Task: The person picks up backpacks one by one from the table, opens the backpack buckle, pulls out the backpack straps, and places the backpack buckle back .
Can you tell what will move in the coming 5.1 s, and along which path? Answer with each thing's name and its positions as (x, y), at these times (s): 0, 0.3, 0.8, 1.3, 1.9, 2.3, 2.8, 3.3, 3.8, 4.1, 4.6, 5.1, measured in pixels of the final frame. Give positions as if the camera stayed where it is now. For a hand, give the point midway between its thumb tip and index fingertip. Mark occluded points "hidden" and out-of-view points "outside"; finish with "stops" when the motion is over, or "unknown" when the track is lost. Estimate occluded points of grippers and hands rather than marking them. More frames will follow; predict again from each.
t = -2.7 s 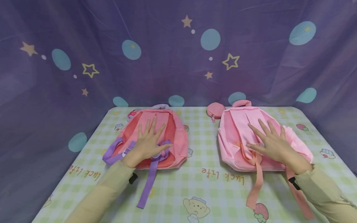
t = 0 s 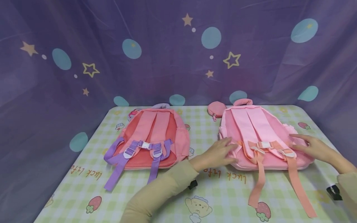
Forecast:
light pink backpack with peach straps: (258, 136) (259, 136) (256, 137) (249, 137) (238, 138) (231, 138) (227, 138) stops
white pronged buckle clip: (262, 145) (262, 145) (262, 145) (262, 145) (262, 145) (262, 145) (262, 145) (262, 145) (262, 145) (229, 147) stops
left hand: (234, 152) (234, 154) (230, 156) (222, 158) (209, 159) (201, 158) (198, 158) (209, 148) (218, 144) (222, 144) (223, 147) (223, 148)
right hand: (287, 141) (286, 142) (283, 143) (275, 145) (262, 147) (255, 147) (253, 145) (246, 143) (234, 145) (231, 146) (229, 148) (227, 150)

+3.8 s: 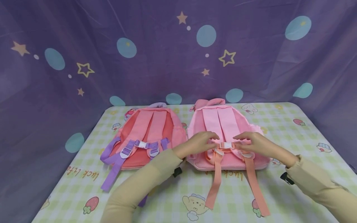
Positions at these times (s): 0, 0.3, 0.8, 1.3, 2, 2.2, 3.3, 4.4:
white pronged buckle clip: (224, 146) (224, 145) (225, 145) (225, 146) (224, 145) (224, 145) (223, 140) (219, 139)
right hand: (230, 143) (227, 144) (226, 146) (223, 148) (222, 148) (222, 148) (223, 142) (230, 143)

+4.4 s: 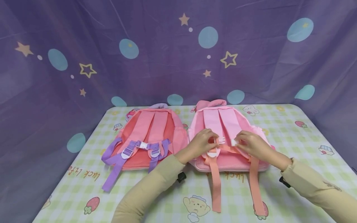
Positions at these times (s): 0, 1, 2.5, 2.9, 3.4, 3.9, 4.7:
white pronged buckle clip: (221, 141) (212, 138) (210, 137) (210, 137) (212, 137) (214, 137) (215, 139)
left hand: (214, 141) (208, 139) (206, 137) (206, 136) (207, 137) (209, 137) (211, 139)
right hand: (231, 144) (230, 147) (217, 145) (217, 143) (218, 142) stops

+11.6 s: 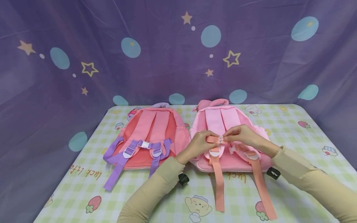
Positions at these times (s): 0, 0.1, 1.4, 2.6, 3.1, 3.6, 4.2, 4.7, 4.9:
white pronged buckle clip: (221, 140) (222, 140) (223, 140) (226, 142) (225, 142) (226, 143) (229, 143) stops
left hand: (215, 141) (215, 141) (216, 140) (214, 141) (217, 143) (216, 143) (216, 143) (219, 147) (220, 150)
right hand: (220, 138) (221, 137) (220, 140) (222, 141) (222, 142) (222, 142) (226, 141) stops

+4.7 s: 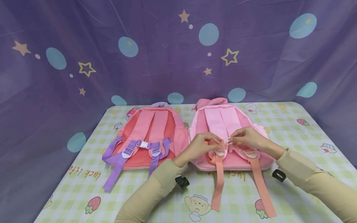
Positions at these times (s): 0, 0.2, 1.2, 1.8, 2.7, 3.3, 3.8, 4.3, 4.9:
white pronged buckle clip: (229, 141) (230, 141) (230, 141) (230, 140) (229, 141) (230, 142) (233, 148) (233, 148) (235, 151)
left hand: (218, 146) (219, 149) (220, 153) (215, 139) (219, 141) (218, 142) (218, 142) (224, 147) (221, 140)
right hand: (226, 140) (226, 140) (227, 140) (226, 139) (227, 141) (228, 142) (231, 146) (231, 147) (232, 150)

